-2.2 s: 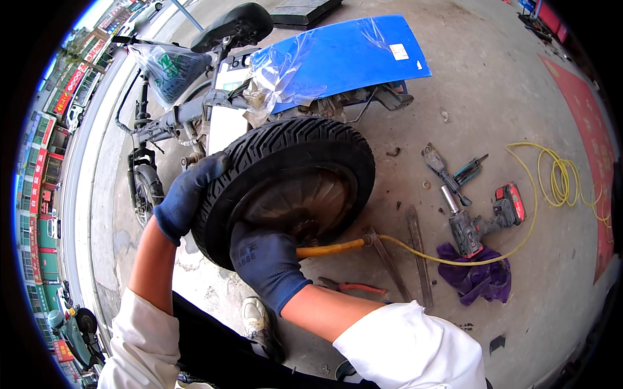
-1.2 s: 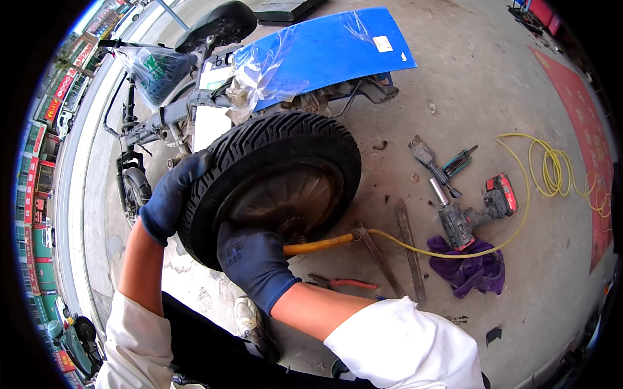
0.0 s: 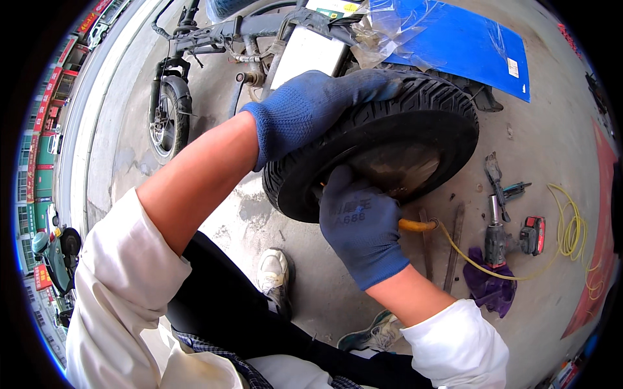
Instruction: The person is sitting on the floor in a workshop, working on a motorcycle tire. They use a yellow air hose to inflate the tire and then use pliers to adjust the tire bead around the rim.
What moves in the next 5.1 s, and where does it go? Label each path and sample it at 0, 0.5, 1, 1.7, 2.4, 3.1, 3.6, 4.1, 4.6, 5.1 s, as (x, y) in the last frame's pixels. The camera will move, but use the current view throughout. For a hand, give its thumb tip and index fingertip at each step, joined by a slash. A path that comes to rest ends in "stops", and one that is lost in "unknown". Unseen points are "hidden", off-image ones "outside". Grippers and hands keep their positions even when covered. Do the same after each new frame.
motorcycle wheel with black tire and hub motor: (375, 151) (379, 153) (361, 135) (363, 134) (356, 132) (365, 147) (369, 141) (360, 135) (378, 150) (354, 131)
yellow air hose with inflator nozzle: (417, 226) (433, 234) (473, 277) (548, 311) (494, 280) (506, 254) stops
left hand: (356, 102)/(380, 85) (358, 82)/(356, 86) (295, 42)/(300, 36) (317, 26)/(321, 31) (305, 21)/(311, 33) (321, 32)/(333, 46) unknown
right hand: (332, 191)/(349, 189) (325, 184)/(339, 182) (470, 231)/(482, 224) (567, 249)/(566, 255) (497, 256)/(502, 254) (378, 206)/(391, 210) (373, 213)/(383, 215) (439, 202)/(426, 182) (448, 91)/(453, 87) (429, 229)/(436, 226)

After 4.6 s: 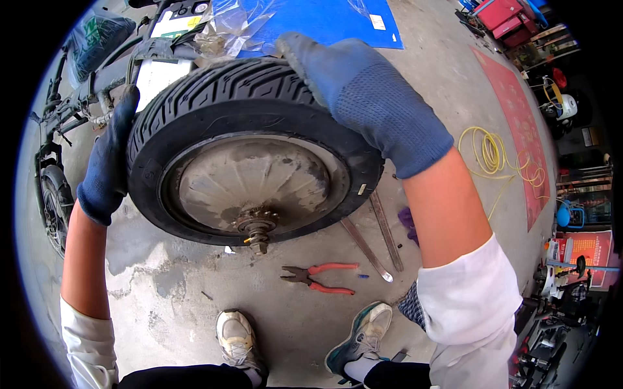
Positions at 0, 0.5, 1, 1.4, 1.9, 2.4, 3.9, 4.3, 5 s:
motorcycle wheel with black tire and hub motor: (255, 160) (226, 153) (233, 150) (227, 152) (225, 156) (225, 158) (231, 160) stops
red-handled pliers: (313, 277) (313, 277) (320, 285) (338, 238) (358, 175) (364, 168) (406, 169) (377, 166) (374, 168)
left hand: (136, 117)/(158, 100) (124, 129)/(133, 99) (132, 113)/(138, 89) (127, 128)/(136, 97) (134, 137)/(142, 109) (146, 139)/(151, 112) (189, 151)/(185, 119) (187, 154)/(179, 122) (202, 169)/(189, 127)
right hand: (315, 61)/(320, 59) (349, 219)/(355, 212) (325, 293)/(324, 279) (345, 263)/(335, 254) (368, 214)/(366, 206) (371, 216)/(372, 208) (414, 214)/(407, 195) (394, 211)/(387, 196) (384, 207)/(388, 182)

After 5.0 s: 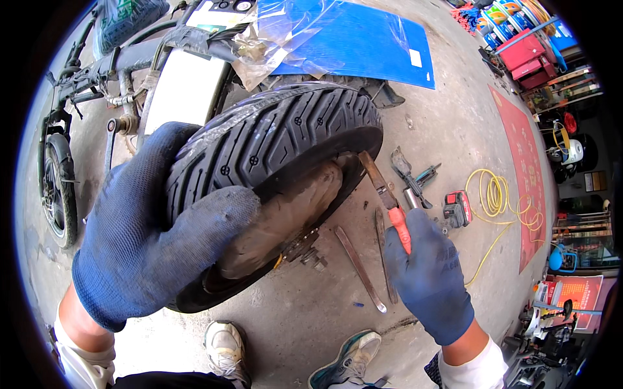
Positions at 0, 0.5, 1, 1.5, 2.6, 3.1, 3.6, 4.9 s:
motorcycle wheel with black tire and hub motor: (274, 194) (273, 194) (271, 187) (268, 185) (268, 187) (268, 189) (269, 188) (253, 165)
red-handled pliers: (391, 206) (400, 208) (435, 207) (387, 202) (393, 206) (388, 201) (392, 204) (406, 232)
left hand: (247, 203)/(224, 142) (235, 194)/(215, 141) (201, 164)/(197, 125) (191, 159)/(186, 123) (179, 158)/(168, 120) (206, 169)/(196, 127) (216, 169)/(203, 130) (149, 98)/(155, 89)
right hand: (398, 246)/(407, 225) (415, 254)/(405, 234) (436, 246)/(444, 235) (401, 245)/(400, 226) (405, 242)/(418, 241) (407, 251)/(401, 232) (409, 245)/(405, 226) (408, 259)/(413, 260)

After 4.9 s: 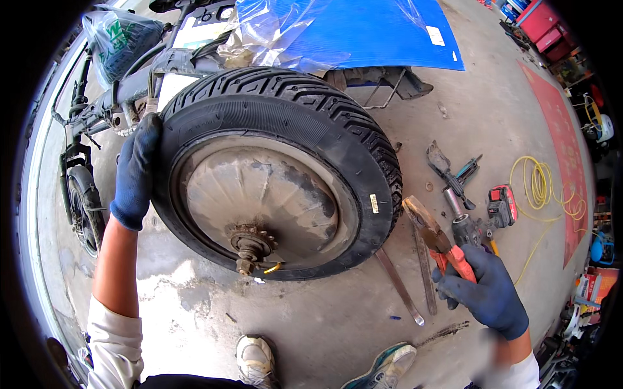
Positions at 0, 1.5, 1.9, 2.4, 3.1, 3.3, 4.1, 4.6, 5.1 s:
motorcycle wheel with black tire and hub motor: (273, 180) (265, 168) (270, 169) (273, 185) (267, 193) (264, 196) (269, 194) (273, 192) (270, 199)
red-handled pliers: (444, 249) (426, 243) (421, 276) (381, 290) (370, 279) (372, 276) (378, 277) (380, 280) (375, 269)
left hand: (149, 130)/(157, 117) (138, 119)/(147, 98) (140, 119)/(150, 94) (148, 131)/(158, 95) (137, 156)/(142, 121) (133, 163)/(138, 126) (133, 162)/(133, 128) (140, 159)/(140, 125) (134, 173)/(132, 137)
right hand: (445, 282)/(451, 281) (430, 285)/(427, 275) (429, 314)/(424, 306) (389, 337)/(381, 319) (369, 319)/(367, 308) (368, 317)/(369, 307) (376, 311)/(378, 307) (379, 318)/(380, 305) (371, 307)/(373, 293)

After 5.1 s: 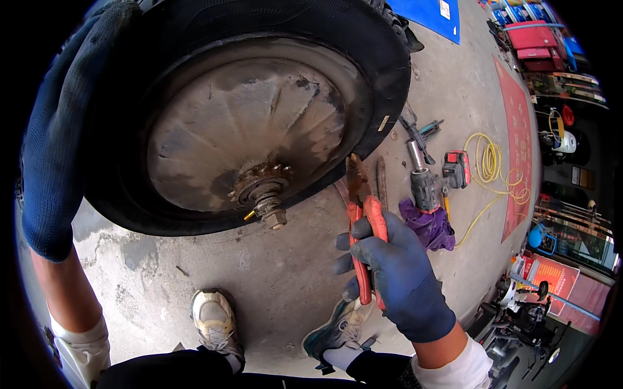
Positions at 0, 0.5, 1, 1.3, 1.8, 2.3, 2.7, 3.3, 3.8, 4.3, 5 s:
red-handled pliers: (362, 202) (361, 201) (364, 200) (364, 201) (371, 208) (374, 212) (368, 204) (363, 201) (369, 211) (374, 216) (372, 226)
left hand: (88, 75)/(96, 34) (99, 81)/(106, 35) (99, 84)/(104, 38) (99, 88)/(103, 41) (96, 90)/(92, 45) (89, 81)/(92, 39) (93, 101)/(109, 47) (96, 111)/(112, 58) (92, 87)/(94, 47) (93, 66)/(99, 35) unknown
right hand: (363, 242)/(357, 230) (357, 239)/(359, 235) (358, 248)/(365, 251) (360, 246)/(366, 249) (371, 253)/(377, 253) (382, 253)/(375, 242) (370, 238)/(366, 232) (362, 248)/(365, 250) (372, 258)/(377, 257) (384, 258)/(390, 241) (380, 287)/(393, 285)

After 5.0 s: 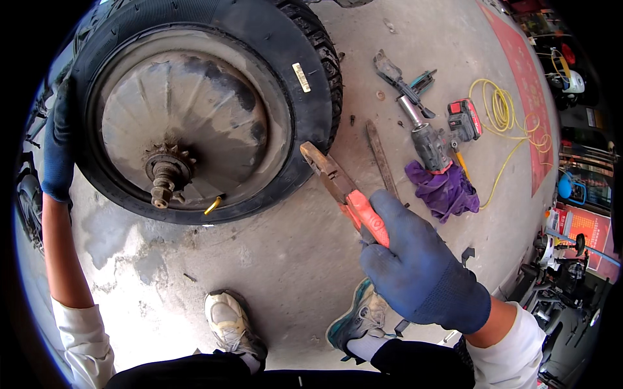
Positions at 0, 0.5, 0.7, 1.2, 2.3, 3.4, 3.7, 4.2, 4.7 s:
motorcycle wheel with black tire and hub motor: hidden hidden hidden (202, 111) (200, 112) (183, 108) (170, 112) (169, 115) (175, 115)
red-handled pliers: (350, 198) (354, 201) (360, 223) (333, 223) (358, 231) (363, 222) stops
right hand: (373, 270)/(388, 266) (376, 278)/(389, 270) (384, 283)/(394, 274) (363, 269)/(347, 255) (375, 240)/(373, 230) (368, 235)/(377, 222) (370, 234)/(380, 223) stops

